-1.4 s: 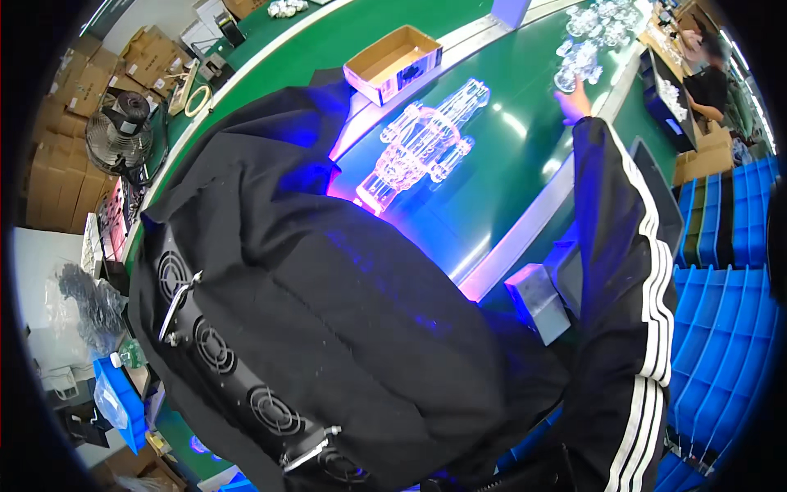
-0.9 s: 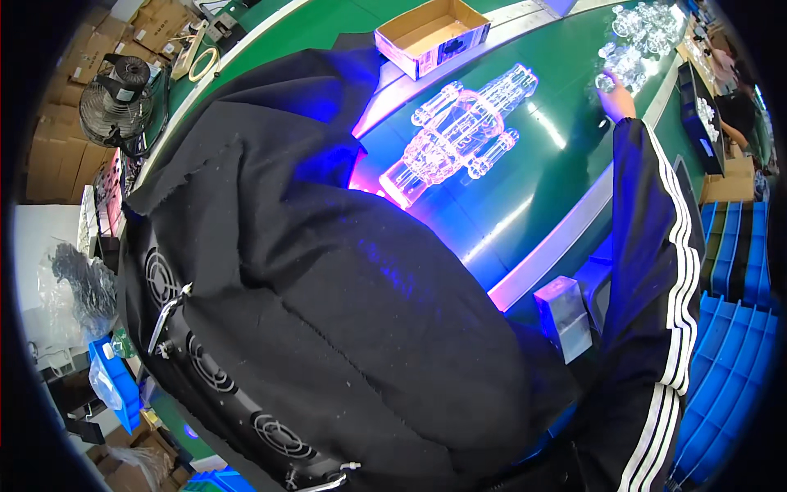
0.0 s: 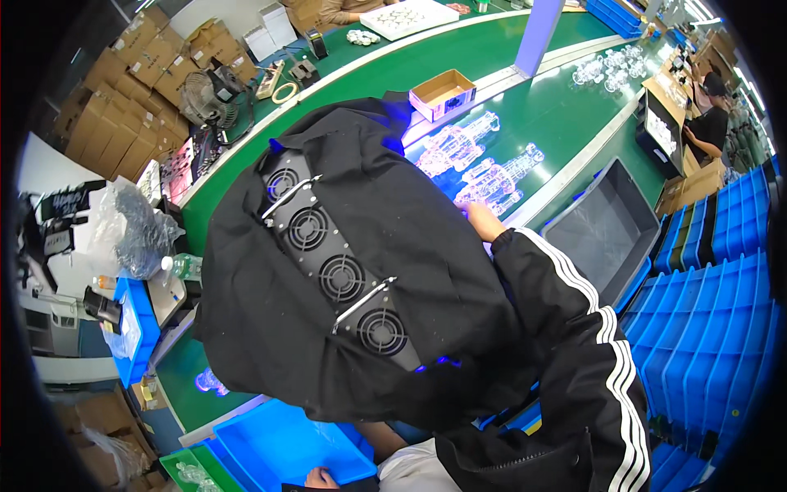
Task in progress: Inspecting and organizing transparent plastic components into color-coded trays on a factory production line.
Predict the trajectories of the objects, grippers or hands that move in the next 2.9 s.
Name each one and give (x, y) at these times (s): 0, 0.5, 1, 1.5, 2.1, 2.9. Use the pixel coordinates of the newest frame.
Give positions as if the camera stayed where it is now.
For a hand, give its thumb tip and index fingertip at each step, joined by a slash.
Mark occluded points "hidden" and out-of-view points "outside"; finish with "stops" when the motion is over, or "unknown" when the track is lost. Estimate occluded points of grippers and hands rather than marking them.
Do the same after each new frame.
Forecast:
clear plastic nutcracker figurine: (498, 182) (495, 210) stops
left hand: (325, 473)/(324, 471) (331, 456)/(332, 453) (261, 455)/(245, 448) (259, 442)/(237, 434) stops
right hand: (457, 221)/(451, 208) (540, 205)/(532, 197) (348, 443)/(348, 441) (349, 422)/(347, 418) (351, 419)/(353, 423) (350, 421)/(352, 425)

